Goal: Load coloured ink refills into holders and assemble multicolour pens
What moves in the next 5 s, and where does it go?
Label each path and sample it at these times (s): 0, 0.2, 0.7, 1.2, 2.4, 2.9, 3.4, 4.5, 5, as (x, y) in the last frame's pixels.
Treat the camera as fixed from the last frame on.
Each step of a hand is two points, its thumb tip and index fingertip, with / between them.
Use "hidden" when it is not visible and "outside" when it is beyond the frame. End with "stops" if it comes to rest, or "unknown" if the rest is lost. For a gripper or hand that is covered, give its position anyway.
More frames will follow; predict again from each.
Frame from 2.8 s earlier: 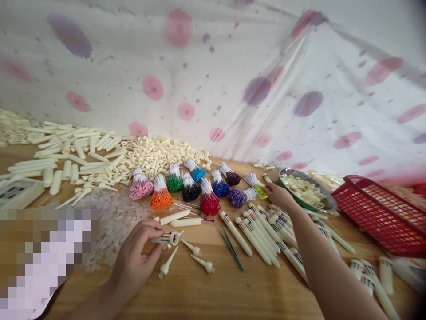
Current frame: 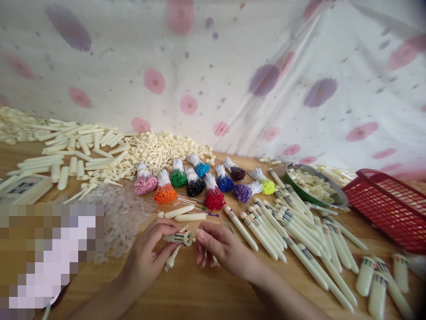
cream multicolour pen: (178, 238) (177, 235) (176, 243) (182, 243) (184, 245) (178, 242) (175, 242) (174, 241) (178, 244)
green tweezers: (228, 226) (228, 227) (228, 229) (220, 228) (204, 235) (199, 240) (198, 236) (187, 240) (225, 232)
left hand: (172, 236)/(178, 235) (172, 236)/(177, 233) (175, 243)/(174, 238) (180, 248)/(186, 241) (179, 251)/(190, 240) (179, 246)/(181, 240) (178, 244)/(177, 241) (174, 242)/(173, 238) (171, 239)/(170, 238)
right hand: (197, 230)/(200, 251) (216, 220)/(221, 237) (232, 230)/(231, 230) (227, 228)/(215, 222) (214, 240)/(212, 240) (207, 243)/(206, 247) (212, 245)/(201, 233) (199, 248)/(191, 241) (228, 229)/(225, 229)

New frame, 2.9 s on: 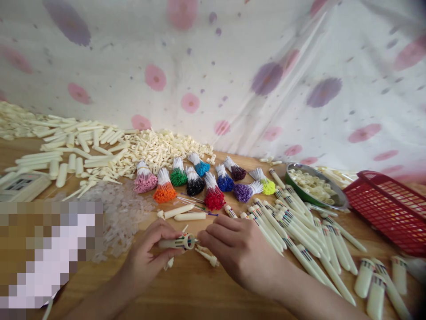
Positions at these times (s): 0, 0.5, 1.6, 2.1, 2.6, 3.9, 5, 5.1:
cream multicolour pen: (177, 242) (175, 242) (173, 240) (177, 244) (70, 228) (17, 209) (168, 246) (170, 243)
green tweezers: (198, 241) (197, 236) (187, 241) (225, 234) (239, 239) stops
cream pen cap with stem: (180, 233) (180, 233) (180, 233) (180, 233) (180, 233) (180, 233) (180, 211) (180, 211)
left hand: (178, 246)/(180, 240) (177, 244)/(176, 241) (173, 242)/(172, 238) (170, 239)/(169, 238) (83, 227)/(59, 219) (41, 200)/(14, 195) (181, 234)/(175, 228) (183, 238)/(176, 228)
right hand: (206, 244)/(206, 248) (212, 245)/(201, 234) (199, 249)/(190, 241) (227, 229)/(225, 228) (100, 302)/(90, 282) (63, 310)/(65, 274) (184, 232)/(178, 226) (184, 231)/(178, 225)

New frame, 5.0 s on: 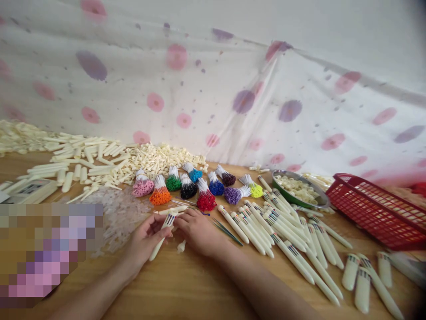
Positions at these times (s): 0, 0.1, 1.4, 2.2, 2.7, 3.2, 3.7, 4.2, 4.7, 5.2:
cream multicolour pen: (162, 236) (163, 234) (167, 234) (177, 235) (183, 231) (181, 230) (181, 238) (184, 236) (186, 242) (182, 235)
cream pen cap with stem: (175, 213) (175, 214) (181, 226) (186, 229) (199, 216) (197, 219) (189, 210) (191, 210) (196, 216) (190, 207)
left hand: (174, 225)/(169, 222) (175, 229)/(170, 222) (171, 241)/(176, 230) (175, 240)/(182, 229) (180, 236)/(181, 253) (177, 240)/(173, 243) (188, 240)/(186, 245) (188, 240)/(187, 243) (191, 243)/(190, 243) (183, 235)/(189, 242)
right hand: (178, 230)/(172, 224) (178, 229)/(172, 224) (186, 233)/(182, 231) (186, 218)/(192, 235) (199, 208)/(205, 219) (195, 207)/(202, 221) (191, 210)/(177, 218) (188, 219)/(176, 211) (196, 204)/(183, 216) (194, 205)/(180, 214)

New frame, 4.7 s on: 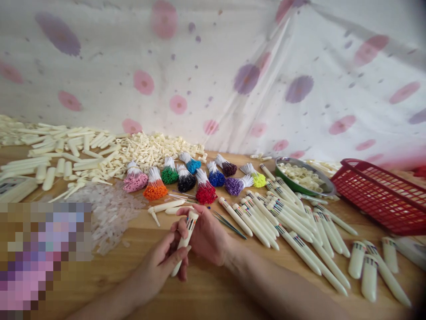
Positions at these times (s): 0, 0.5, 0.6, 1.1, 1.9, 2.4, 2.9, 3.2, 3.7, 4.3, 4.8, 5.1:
cream multicolour pen: (184, 242) (180, 235) (179, 237) (185, 240) (186, 244) (179, 230) (176, 229) (178, 228) (182, 237) (176, 228) (179, 231) (183, 239)
cream pen cap with stem: (194, 213) (187, 203) (186, 204) (195, 209) (197, 214) (188, 202) (184, 201) (188, 202) (192, 213) (186, 203) (190, 205) (194, 217)
left hand: (189, 244)/(188, 242) (180, 235)/(188, 241) (181, 235)/(188, 242) (187, 240)/(191, 250) (188, 241)/(193, 254) (175, 236)/(180, 250) (174, 235)/(180, 244) (174, 233)/(179, 245) (178, 235)/(183, 248) (176, 229)/(179, 240) (176, 230)/(183, 247) (181, 234)/(180, 257)
right hand: (193, 200)/(179, 214) (191, 202)/(175, 211) (187, 207)/(175, 212) (203, 192)/(174, 208) (197, 197)/(178, 210) (194, 202)/(171, 209) (183, 211)/(176, 207) (196, 200)/(172, 203) (191, 197)/(173, 206) (185, 211)/(171, 203) (196, 201)/(173, 201) (192, 201)/(174, 208)

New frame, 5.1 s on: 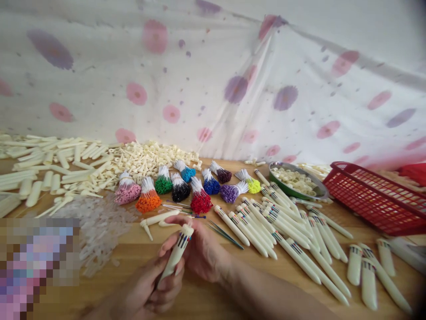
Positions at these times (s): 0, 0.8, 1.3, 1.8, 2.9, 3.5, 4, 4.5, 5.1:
cream multicolour pen: (176, 254) (172, 261) (169, 248) (269, 201) hidden hidden hidden hidden hidden
cream pen cap with stem: (188, 229) (184, 231) (179, 226) hidden hidden hidden hidden hidden hidden
plain cream pen barrel: (161, 217) (161, 217) (161, 217) (161, 217) (165, 216) (148, 215) (137, 258) (145, 254) (153, 250)
left hand: (174, 249)/(173, 274) (171, 262)/(181, 280) (177, 256)/(173, 263) (181, 256)/(180, 253) (156, 225)/(168, 215) (152, 214)/(156, 211) (139, 228)/(148, 245) unknown
right hand: (186, 212)/(166, 220) (188, 220)/(167, 231) (178, 218)/(164, 227) (250, 191)/(252, 181) (188, 239)/(191, 229) (192, 226)/(195, 222) (164, 163)/(170, 165) (160, 158)/(162, 156) (187, 190)/(188, 188)

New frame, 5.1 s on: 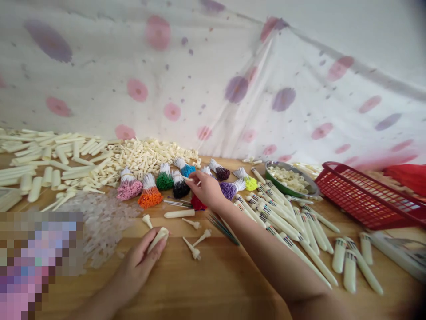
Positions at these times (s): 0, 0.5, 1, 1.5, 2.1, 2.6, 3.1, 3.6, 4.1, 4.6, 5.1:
plain cream pen barrel: (158, 241) (155, 243) (152, 245) (149, 233) (166, 238) (172, 241) (171, 249) (174, 253) (173, 249) (177, 257) (177, 269)
cream slotted refill holder: hidden hidden (173, 159) (188, 231) (184, 227) (185, 235) (185, 238) (187, 244) (185, 239) (188, 241) (191, 250)
cream slotted refill holder: hidden hidden (164, 154) (166, 222) stops
right hand: (189, 186)/(189, 184) (161, 156)/(164, 153) (171, 164)/(174, 160) (192, 238)/(189, 231) (188, 230)/(183, 225) (183, 236)/(189, 239) (188, 243)/(183, 238) (184, 235)/(198, 246) (184, 229)/(199, 243) (187, 227)/(198, 239) (190, 234)/(203, 248)

